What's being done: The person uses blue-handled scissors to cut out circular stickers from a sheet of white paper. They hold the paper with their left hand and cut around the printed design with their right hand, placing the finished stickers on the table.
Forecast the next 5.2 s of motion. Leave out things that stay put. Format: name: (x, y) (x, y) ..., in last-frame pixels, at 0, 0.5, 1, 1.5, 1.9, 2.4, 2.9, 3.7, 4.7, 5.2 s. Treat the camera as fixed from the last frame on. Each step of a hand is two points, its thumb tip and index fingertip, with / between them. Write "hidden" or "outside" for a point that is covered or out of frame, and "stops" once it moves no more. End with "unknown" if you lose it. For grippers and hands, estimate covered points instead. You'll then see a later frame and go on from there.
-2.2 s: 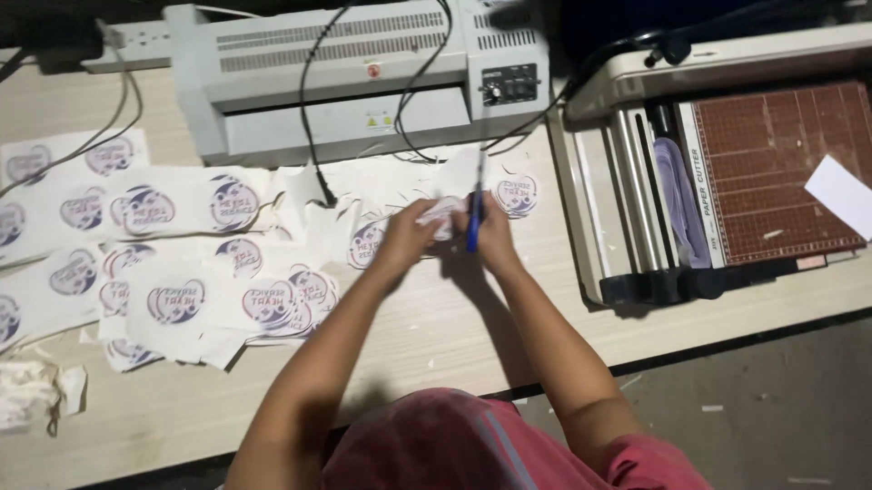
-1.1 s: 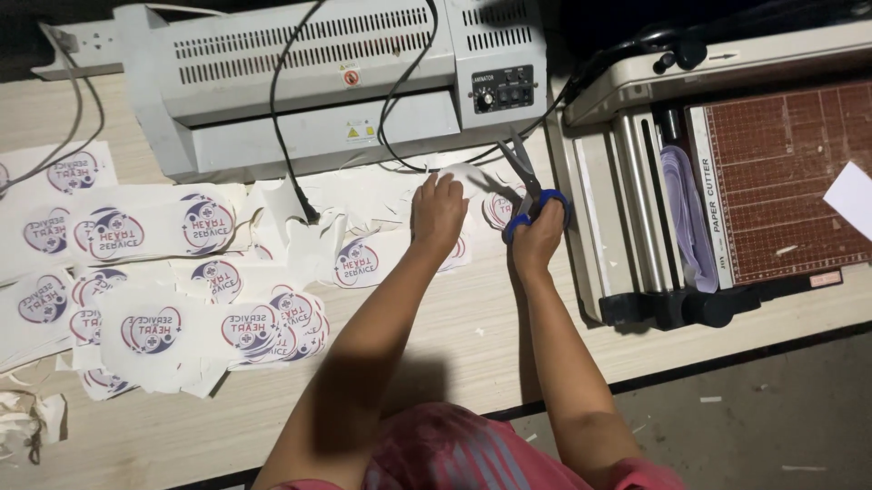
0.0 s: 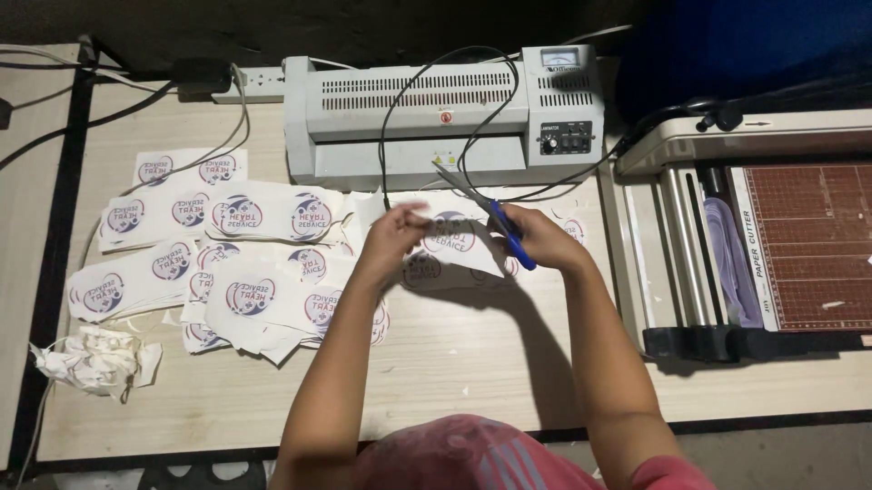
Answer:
blue-handled scissors: (496, 218) (539, 199) (452, 242) (444, 238) (454, 236) (439, 236) (439, 234) (454, 234) (470, 238) (472, 235)
paper piece with one printed sticker: (456, 240) (461, 240) (416, 159) (412, 162) (414, 163) (419, 173) (428, 182) (419, 199) (411, 212) (412, 207)
left hand: (425, 223)/(424, 205) (425, 233)/(427, 227) (406, 200)/(402, 202) (405, 202)/(402, 206) (395, 201)/(393, 203) (403, 204)/(407, 208) (412, 209)/(413, 212) (396, 201)/(397, 193) (394, 198)/(399, 187) (405, 206)/(392, 187)
right hand: (490, 246)/(492, 233) (505, 220)/(512, 209) (451, 276)/(435, 259) (446, 270)/(434, 260) (448, 274)/(453, 259) (451, 272)/(434, 270) (454, 264)/(425, 266) (456, 271)/(451, 260) (468, 281)/(474, 262) (471, 277)/(483, 262)

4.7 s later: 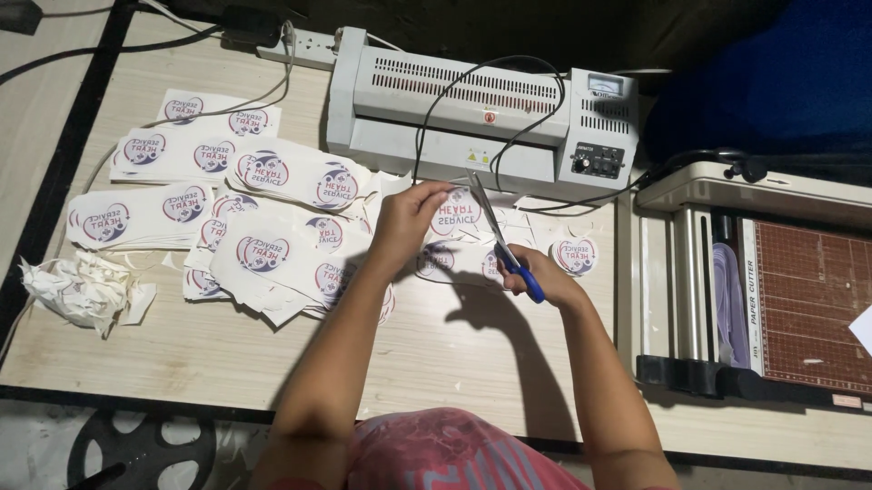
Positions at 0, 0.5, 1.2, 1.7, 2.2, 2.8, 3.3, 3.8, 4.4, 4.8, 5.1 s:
blue-handled scissors: (503, 245) (505, 243) (500, 212) (496, 225) (485, 244) (485, 242) (490, 243) (494, 240) (613, 241) (615, 240) (601, 244)
paper piece with one printed sticker: (455, 210) (453, 206) (457, 230) (459, 200) (457, 196) (456, 194) (454, 192) (446, 202) (564, 261) (575, 261) (575, 261)
left hand: (442, 194)/(447, 185) (448, 204)/(437, 184) (445, 207)/(452, 181) (458, 198)/(461, 197) (456, 193)/(459, 191) (455, 188)/(457, 190) (452, 188)/(456, 186) (448, 199)/(454, 197) (566, 256)/(568, 239) (585, 261)/(588, 248) (580, 259)/(584, 246)
right hand: (497, 285)/(500, 269) (500, 282)/(509, 271) (476, 242)/(481, 234) (481, 253)/(476, 242) (496, 291)/(469, 272) (489, 284)/(475, 271) (487, 281)/(484, 270) (495, 266)/(479, 261) (588, 248)/(599, 247) (609, 263)/(617, 256) (599, 264)/(610, 250)

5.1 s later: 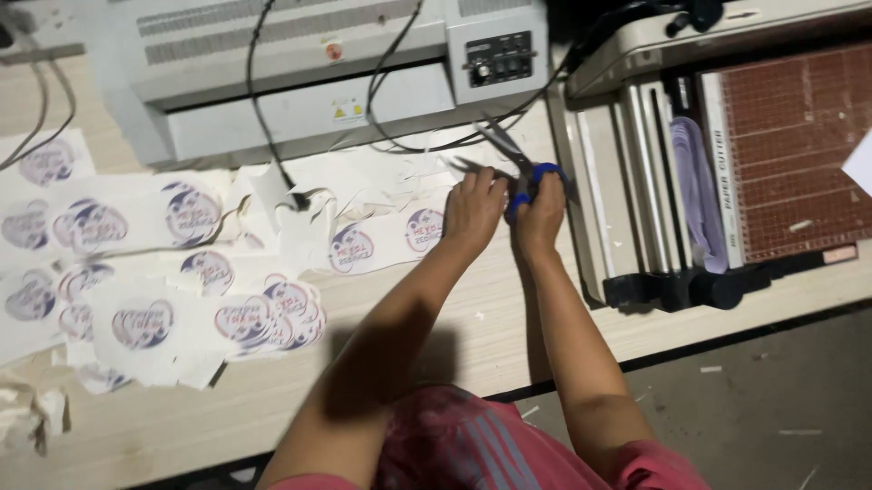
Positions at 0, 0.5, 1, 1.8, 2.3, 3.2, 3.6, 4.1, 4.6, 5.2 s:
blue-handled scissors: (525, 170) (461, 209) (374, 243) (384, 245) (356, 247) (359, 239) (373, 237) (392, 259) (352, 290) (363, 273)
paper strip with printed stickers: (387, 241) (387, 241) (373, 247) (373, 241) (376, 241) (369, 246) (362, 231) (301, 135) (312, 142) (314, 144)
left hand: (503, 198)/(504, 182) (372, 239)/(363, 223) (352, 266)/(320, 255) (320, 247)/(320, 248) (333, 228)/(338, 242) (322, 234)/(321, 228) (285, 217)/(329, 223) (263, 214)/(270, 202) (267, 232)/(277, 219) (259, 233)/(256, 213)
right hand: (529, 195)/(537, 176) (459, 207)/(460, 198) (397, 264)/(392, 242) (383, 268)/(386, 245) (343, 283)/(363, 264) (350, 265)/(357, 253) (376, 247)/(376, 241) (368, 301)/(378, 276) (364, 344)/(350, 310) (359, 324)/(375, 301)

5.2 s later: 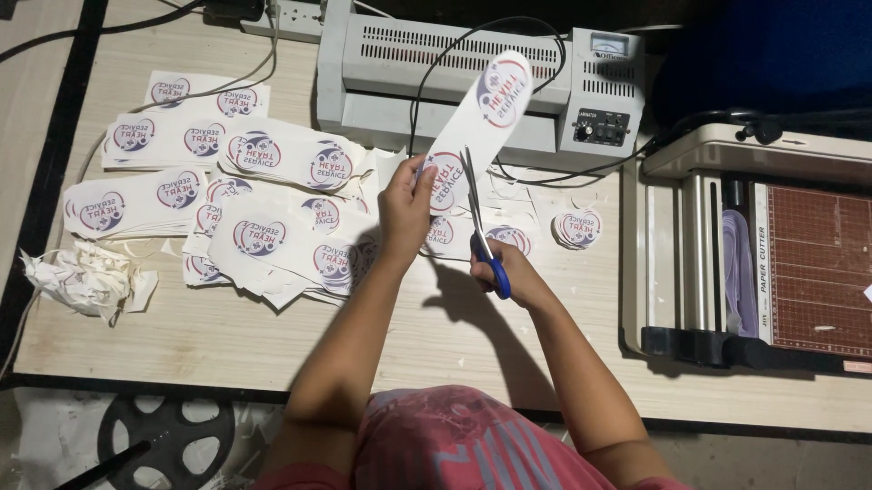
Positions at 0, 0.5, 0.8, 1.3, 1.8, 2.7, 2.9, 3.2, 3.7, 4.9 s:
blue-handled scissors: (481, 234) (486, 234) (489, 239) (485, 234) (520, 183) (472, 222) (469, 223) (472, 220) (471, 219) (491, 228)
paper strip with printed stickers: (474, 133) (486, 169) (442, 197) (430, 177) (462, 178) (437, 168) (433, 164) (436, 174) (433, 171) (445, 181)
left hand: (434, 170)/(432, 159) (443, 176)/(440, 168) (438, 181)/(437, 177) (407, 170)/(408, 167) (457, 189)/(456, 191) (441, 182)/(449, 180) (438, 178)/(444, 173) (449, 182)/(461, 197) (445, 181)/(451, 168) (456, 196)/(464, 194)
right hand: (470, 268)/(476, 265) (485, 270)/(482, 266) (482, 273)/(494, 270) (498, 263)/(473, 263) (487, 199)/(494, 193) (482, 260)/(455, 251) (479, 265)/(453, 254) (481, 259)/(454, 250) (472, 261)/(460, 252) (498, 274)/(489, 259)

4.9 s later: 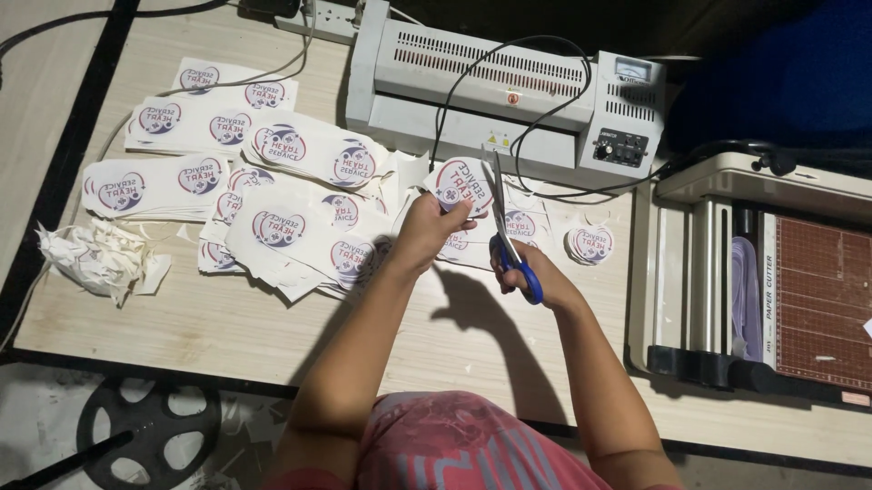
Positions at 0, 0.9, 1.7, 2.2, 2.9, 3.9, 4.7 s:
blue-handled scissors: (503, 235) (506, 238) (497, 232) (504, 229) (518, 226) stops
paper strip with printed stickers: (461, 188) (469, 182) (481, 186) (489, 189) (490, 191) (480, 190) (476, 191)
left hand: (470, 203)/(478, 201) (461, 197)/(462, 201) (473, 204)/(474, 208) (481, 203)/(480, 209) (477, 205)/(475, 211) (467, 189)/(470, 195) (466, 185)/(467, 187)
right hand: (509, 280)/(498, 267) (505, 281)/(502, 267) (518, 265)/(481, 267) (523, 262)/(487, 265) (526, 263)/(508, 258) (523, 266)/(506, 260) (526, 278)/(519, 267)

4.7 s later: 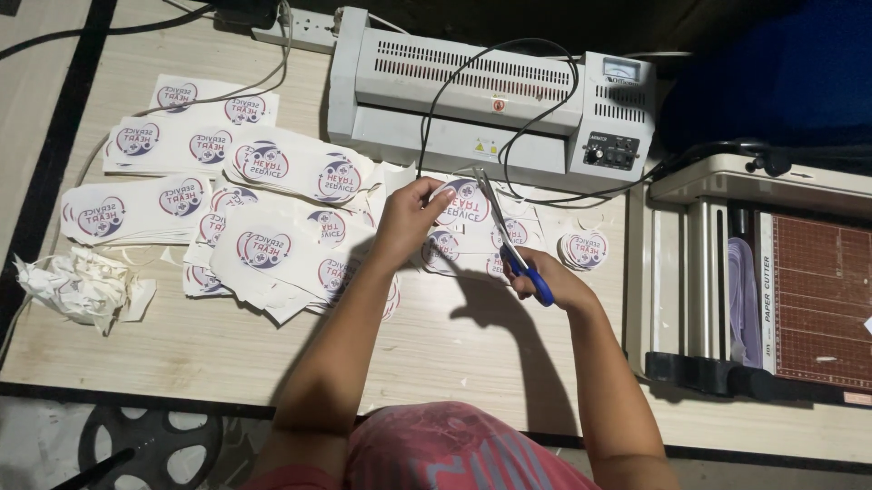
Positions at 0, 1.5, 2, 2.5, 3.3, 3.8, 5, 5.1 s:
blue-handled scissors: (507, 242) (592, 233) (641, 243) (634, 239) (546, 230) (550, 211) (489, 236) (489, 236)
paper strip with printed stickers: (462, 203) (543, 240) (602, 251) (593, 245) stops
paper piece with one printed sticker: (512, 233) (512, 233) (512, 233) (512, 233) (514, 227) (508, 224) (480, 150) (481, 150)
left hand: (451, 196)/(452, 197) (539, 237)/(539, 225) (595, 241)/(606, 237) (586, 235)/(592, 224) (507, 236)/(501, 219) (494, 212)/(482, 183) (461, 192)/(454, 198) (464, 193)/(455, 198)
right hand: (514, 291)/(509, 277) (560, 234)/(573, 237) (625, 254)/(636, 252) (626, 260)/(636, 247) (523, 239)/(536, 237) (534, 219)/(540, 211) (490, 279)/(459, 254) (490, 279)/(460, 255)

